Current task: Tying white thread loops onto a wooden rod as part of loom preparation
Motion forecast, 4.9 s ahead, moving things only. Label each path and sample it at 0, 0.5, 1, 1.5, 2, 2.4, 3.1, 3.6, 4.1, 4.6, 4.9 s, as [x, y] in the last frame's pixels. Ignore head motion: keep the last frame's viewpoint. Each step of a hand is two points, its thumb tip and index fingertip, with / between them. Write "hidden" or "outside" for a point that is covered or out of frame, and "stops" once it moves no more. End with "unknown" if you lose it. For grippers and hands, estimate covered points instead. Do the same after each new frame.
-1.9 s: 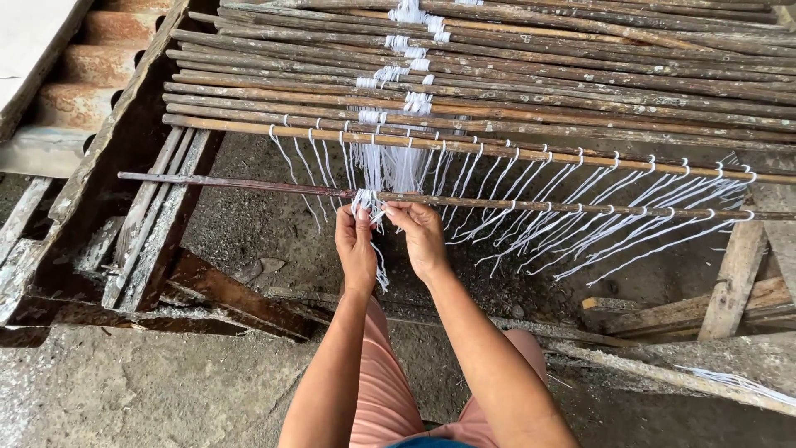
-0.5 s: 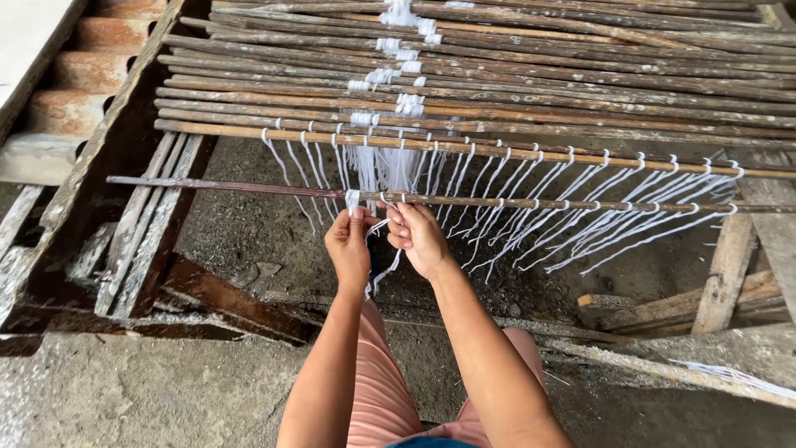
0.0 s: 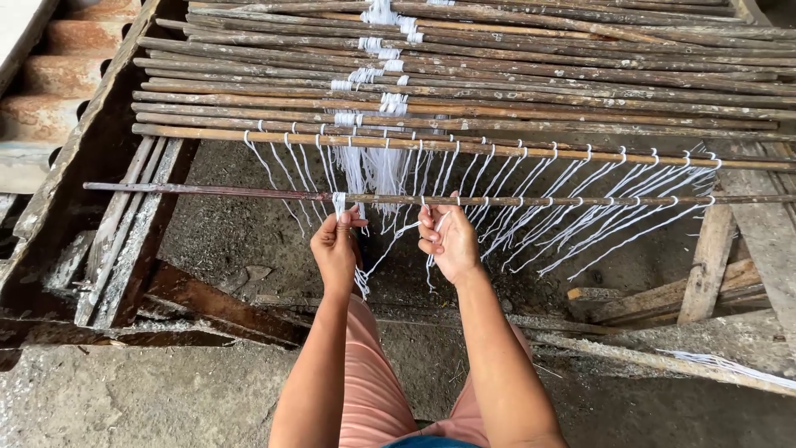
left hand: [343, 211]/[358, 219] [345, 212]/[360, 220] [333, 219]/[343, 215] [333, 219]/[342, 216] [334, 226]/[345, 222] [333, 224]/[337, 217] [334, 227]/[344, 226] [335, 217]/[348, 218] [338, 214]/[350, 218] [339, 212]/[351, 212] [319, 227]/[323, 221]
right hand: [450, 194]/[425, 213] [408, 290]/[409, 310] [367, 244]/[362, 242] [369, 205]/[370, 208] [353, 206]/[356, 206] [370, 210]/[366, 201] [358, 209]/[354, 210] [379, 203]/[358, 217] [363, 264]/[363, 289] [384, 319]/[392, 332] [326, 223]/[322, 221]

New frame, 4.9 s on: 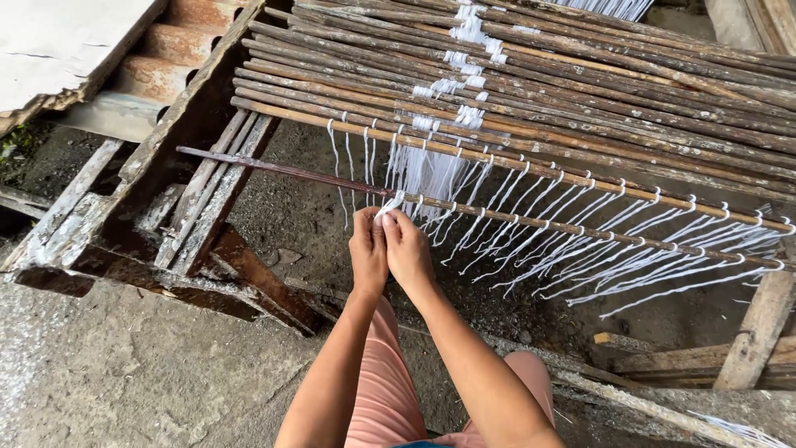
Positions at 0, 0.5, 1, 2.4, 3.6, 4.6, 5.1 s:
dark reddish wooden rod: [498, 215] [497, 217] [497, 217] [497, 217] [527, 198] [553, 181] [553, 181]
light brown wooden rod: hidden hidden hidden hidden hidden [571, 122] [551, 153]
small bunch of white thread loops: [391, 208] [366, 191] [347, 197] [318, 191] hidden hidden hidden
thick bunch of white thread loops: hidden hidden hidden hidden hidden [469, 112] [487, 123]
left hand: [378, 220]/[383, 215] [338, 195]/[346, 198] [343, 205]/[350, 207] [301, 198]/[309, 199] unknown
right hand: [386, 217]/[380, 215] [391, 207]/[378, 220] [378, 235]/[368, 231] [375, 217]/[364, 217] outside [604, 143]/[607, 141] unknown

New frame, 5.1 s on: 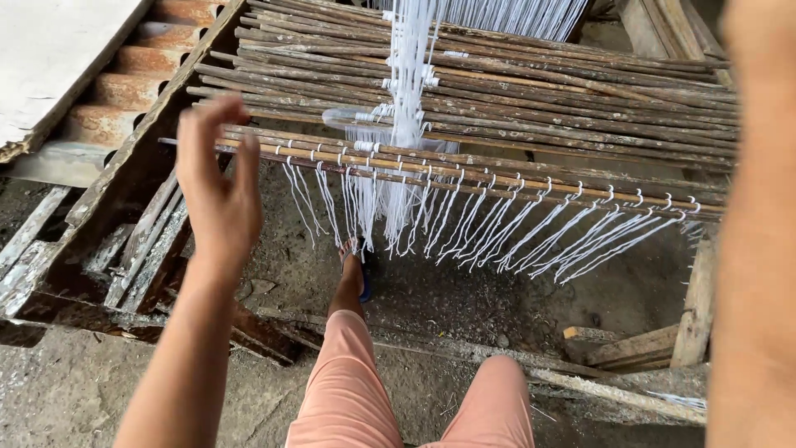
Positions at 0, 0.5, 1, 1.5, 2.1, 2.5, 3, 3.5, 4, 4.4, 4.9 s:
light brown wooden rod: [480, 165] [448, 210] [397, 283] [374, 329] [423, 257] [472, 231] [483, 219] [476, 217] [472, 217] [468, 219] [463, 222]
thick bunch of white thread loops: [408, 144] [406, 184] [359, 322] [347, 357] [385, 293] [416, 270] [400, 245] [408, 234] [409, 231] [402, 232] [398, 231]
single loose white thread: hidden hidden [408, 171] [418, 183] [477, 130] stops
left hand: [243, 129]/[241, 103] [391, 46]/[447, 57] [335, 282]/[366, 315] [332, 313]/[373, 316] [368, 249]/[410, 253] [416, 216]/[426, 250] [394, 204]/[408, 235] [429, 231]/[413, 222] [411, 230]/[414, 233] [412, 229]/[411, 234] [404, 228]/[409, 231]

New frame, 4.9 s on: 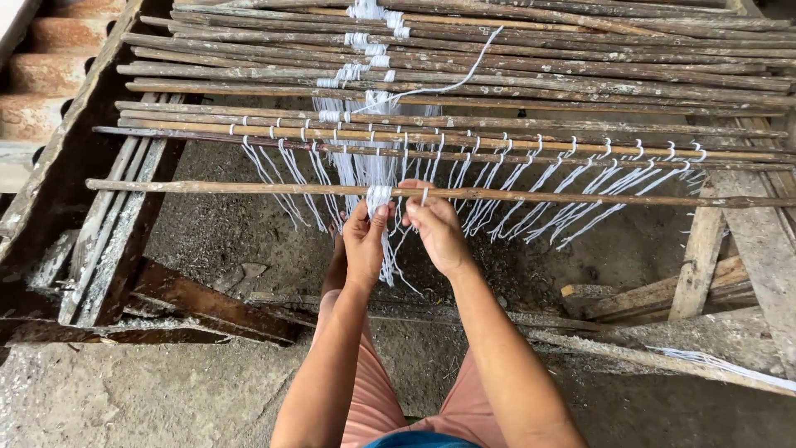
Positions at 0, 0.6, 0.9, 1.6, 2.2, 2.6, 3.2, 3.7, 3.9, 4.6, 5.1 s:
light brown wooden rod: [448, 193] [446, 193] [432, 196] [455, 197] [465, 190] [474, 186] [447, 183] [452, 177] [457, 180] [451, 178] [468, 185]
thick bunch of white thread loops: [378, 209] [375, 208] [373, 211] [359, 205] [366, 196] [374, 197] [382, 192] [383, 193] [383, 195] [379, 193] [362, 193]
left hand: [385, 205]/[390, 207] [380, 204]/[381, 207] [380, 205]/[380, 208] [367, 207]/[362, 213] [373, 200]/[370, 205] [385, 199]/[383, 199] [390, 191]/[388, 193] [386, 198]/[387, 199] [387, 198]/[387, 196] [384, 191]/[387, 197] [373, 193]/[375, 195]
right hand: [408, 209]/[405, 197] [421, 197]/[421, 193] [440, 201]/[432, 207] [616, 210]/[604, 220] [683, 207]/[666, 215] [698, 194]/[660, 207] [515, 294]/[525, 299] [405, 204]/[401, 200] [389, 191]/[389, 185] [388, 200]/[391, 192] [531, 195]/[517, 199]

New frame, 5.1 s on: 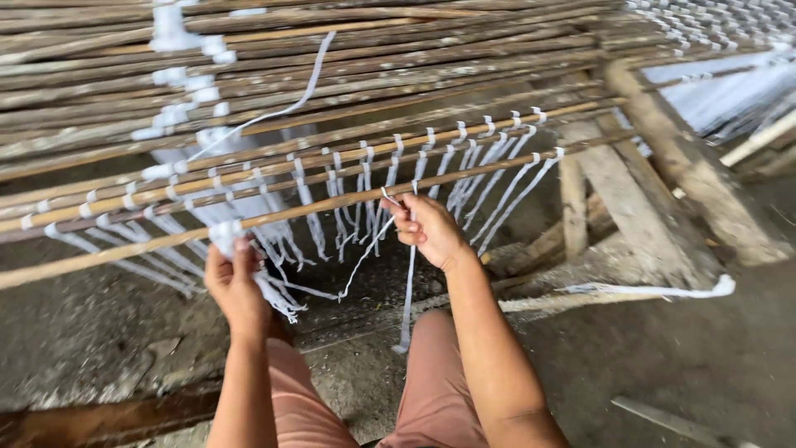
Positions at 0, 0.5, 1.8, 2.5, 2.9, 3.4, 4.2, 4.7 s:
thick bunch of white thread loops: [229, 243] [230, 245] [247, 237] [236, 240] [237, 237] [230, 241] [238, 238] [238, 232]
right hand: [404, 194]/[393, 201] [496, 169]/[481, 180] [272, 222]/[272, 221] [273, 234]/[277, 231] [303, 210]/[296, 203] [421, 187]/[413, 196] [370, 323]/[386, 317] [250, 230]/[247, 220]

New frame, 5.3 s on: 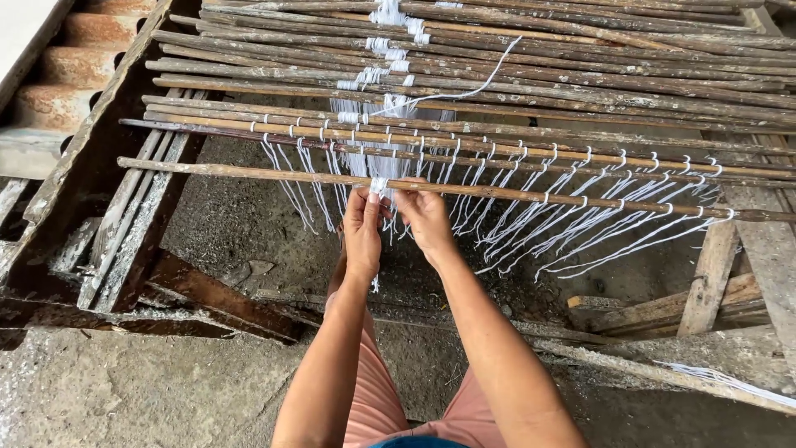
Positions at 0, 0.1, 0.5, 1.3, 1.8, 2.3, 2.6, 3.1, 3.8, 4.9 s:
light brown wooden rod: [466, 190] [464, 190] [465, 189] [449, 187] [452, 188] [458, 186] [462, 188] stops
thick bunch of white thread loops: [378, 192] [377, 191] [374, 188] [361, 185] [362, 187] [362, 188] [365, 189] [365, 188] [365, 185] [358, 187]
left hand: [372, 195]/[381, 198] [373, 193]/[382, 196] [374, 193]/[380, 198] [362, 189]/[367, 195] [360, 189]/[367, 195] [358, 191]/[365, 195] [358, 194]/[368, 200] [360, 194]/[366, 199] stops
right hand: [392, 196]/[395, 192] [379, 199]/[384, 194] [402, 196]/[410, 198] [462, 193]/[443, 202] [486, 193]/[467, 205] [425, 309]/[437, 315] [391, 249]/[389, 257] [372, 191]/[373, 187] [388, 188]/[389, 190] [396, 194]/[391, 213]

